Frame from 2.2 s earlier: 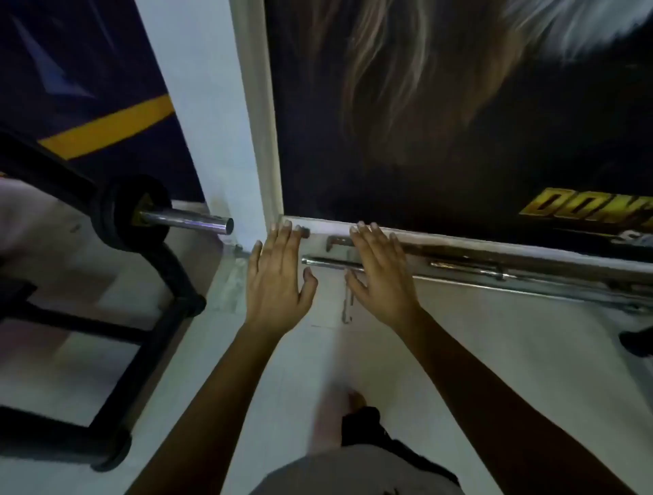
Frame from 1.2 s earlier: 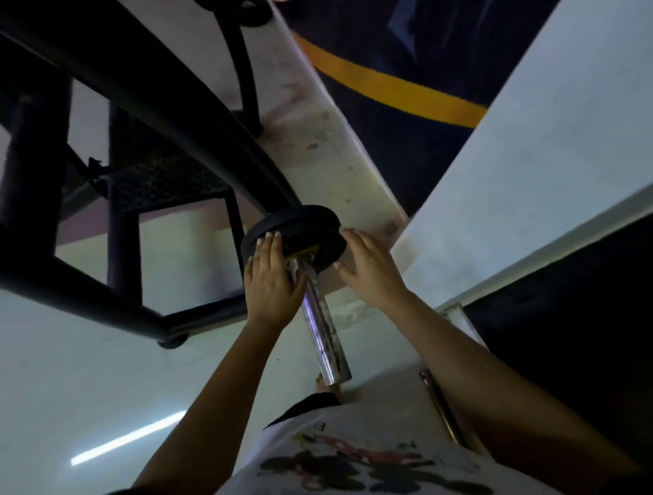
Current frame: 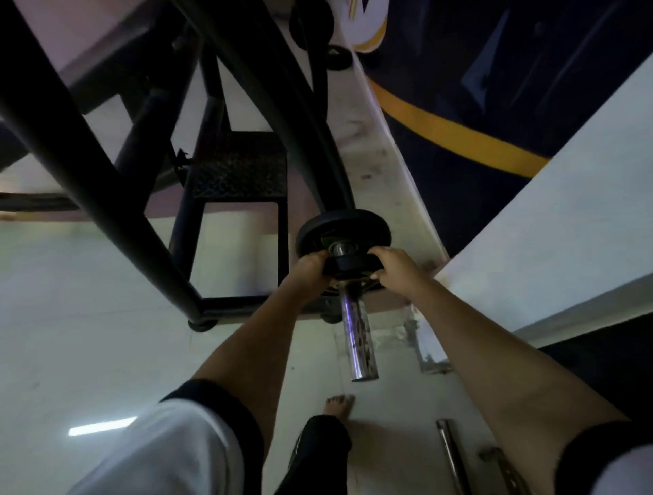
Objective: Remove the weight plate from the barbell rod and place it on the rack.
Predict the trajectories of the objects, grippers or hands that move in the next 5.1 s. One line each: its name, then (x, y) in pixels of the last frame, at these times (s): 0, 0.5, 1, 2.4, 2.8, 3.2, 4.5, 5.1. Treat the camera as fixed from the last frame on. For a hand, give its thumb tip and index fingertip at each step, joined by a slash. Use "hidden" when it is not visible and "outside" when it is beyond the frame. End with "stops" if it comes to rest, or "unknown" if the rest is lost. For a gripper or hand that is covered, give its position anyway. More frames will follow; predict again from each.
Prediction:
black weight plate with yellow triangle: (350, 269) (360, 312) (328, 411) hidden hidden hidden outside outside
left hand: (330, 272)/(332, 261) (338, 314)/(343, 294) (292, 433)/(301, 398) unknown
right hand: (375, 272)/(369, 252) (386, 316)/(376, 294) (352, 435)/(346, 395) unknown

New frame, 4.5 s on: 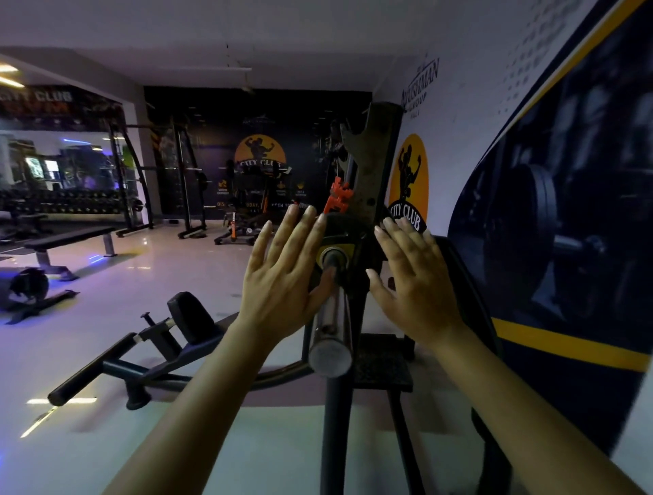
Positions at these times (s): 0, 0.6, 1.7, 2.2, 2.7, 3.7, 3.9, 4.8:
black weight plate with green triangle: (505, 414) (505, 414) (505, 414) (511, 419) (555, 472) outside outside outside
left hand: (331, 261)/(316, 216) (514, 305)/(500, 252) (513, 366)/(500, 351) (505, 404)/(495, 387) (544, 455)/(539, 439) (577, 486)/(569, 474) outside outside/(439, 435)
right hand: (372, 267)/(380, 228) (556, 303)/(569, 258) (531, 377)/(528, 354) (534, 400)/(526, 389) (593, 464)/(579, 447) outside/(605, 480) outside (542, 462)/(510, 417)

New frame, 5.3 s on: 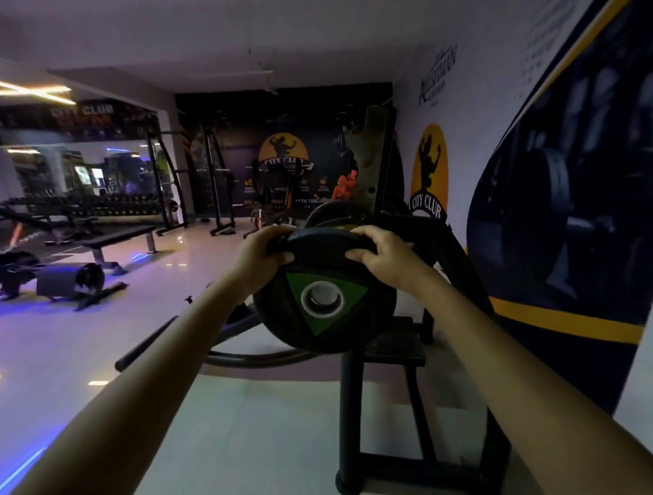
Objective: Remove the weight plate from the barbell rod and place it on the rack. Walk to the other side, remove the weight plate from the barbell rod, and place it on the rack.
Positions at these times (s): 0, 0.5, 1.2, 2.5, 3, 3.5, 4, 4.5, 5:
black weight plate with green triangle: (323, 292) (335, 250) (344, 229) (314, 255) hidden hidden hidden hidden hidden
left hand: (289, 256)/(295, 230) (318, 221)/(316, 204) (333, 212)/(327, 195) (242, 367)/(217, 322) outside outside outside outside outside
right hand: (344, 248)/(341, 234) (357, 222)/(358, 204) (355, 219)/(362, 201) (289, 367)/(304, 319) outside outside (49, 463)/(50, 434) outside (30, 338)/(35, 325)

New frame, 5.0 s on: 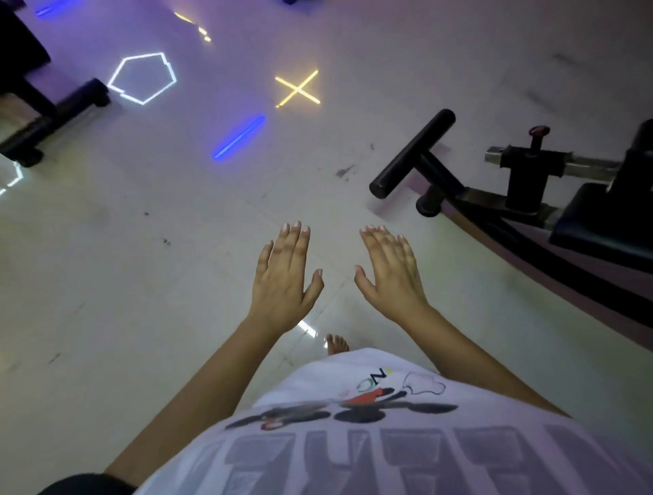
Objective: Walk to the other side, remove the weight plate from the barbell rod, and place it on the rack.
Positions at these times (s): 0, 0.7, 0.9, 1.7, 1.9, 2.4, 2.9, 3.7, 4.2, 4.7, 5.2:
left hand: (317, 270)/(303, 232) (307, 35)/(303, 19) (325, 4)/outside outside outside outside outside outside outside outside outside
right hand: (363, 267)/(367, 231) (337, 58)/(344, 33) (352, 23)/(362, 1) outside outside outside outside outside outside outside outside

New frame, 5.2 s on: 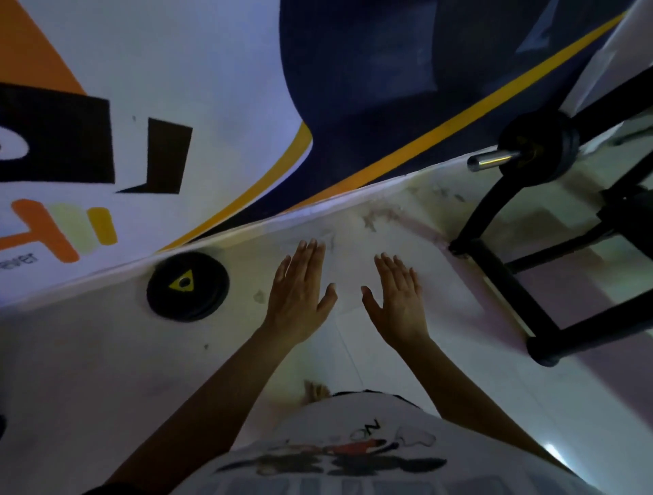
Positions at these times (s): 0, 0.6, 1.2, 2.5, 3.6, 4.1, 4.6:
black weight plate with yellow triangle: (533, 150) (533, 150) (533, 150) (523, 153) (454, 171) (545, 210) outside
left hand: (331, 287)/(318, 245) (360, 149)/(365, 120) (447, 117)/(461, 96) (513, 129)/(525, 125) (446, 129)/(462, 121) (533, 136)/(581, 111) unknown
right hand: (365, 287)/(380, 257) (384, 158)/(405, 143) (462, 125)/(486, 113) (538, 144)/(549, 141) (461, 150)/(485, 139) (558, 176)/(625, 151) unknown

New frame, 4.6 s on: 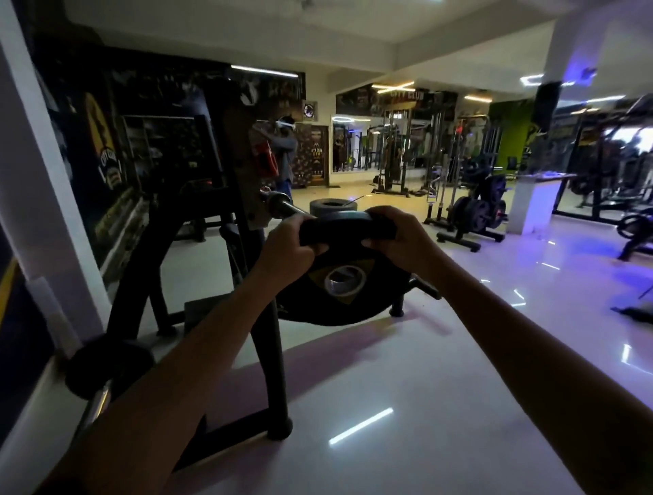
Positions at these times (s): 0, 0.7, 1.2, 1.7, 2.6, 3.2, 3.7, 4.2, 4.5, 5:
black weight plate with yellow triangle: (344, 270) (317, 233) (284, 211) (281, 209) (279, 210) (279, 210) (279, 210) hidden hidden hidden
black weight plate with green triangle: (109, 369) (109, 369) (109, 369) (109, 369) (109, 369) (109, 369) (109, 369) (115, 358) (117, 365) (96, 417)
left hand: (325, 244)/(318, 216) (302, 200)/(295, 182) (280, 188)/(271, 169) (278, 189)/(268, 172) (334, 251)/(319, 215) (181, 336)/(160, 306) (88, 352)/(72, 327) (91, 351)/(85, 331) (91, 357)/(92, 348) (53, 412)/(63, 398)
right hand: (368, 244)/(365, 212) (333, 204)/(330, 182) (293, 192)/(298, 169) (292, 193)/(295, 171) (355, 248)/(360, 214) (212, 332)/(213, 293) (118, 341)/(122, 312) (126, 344)/(130, 331) (129, 351)/(131, 345) (105, 400)/(105, 394)

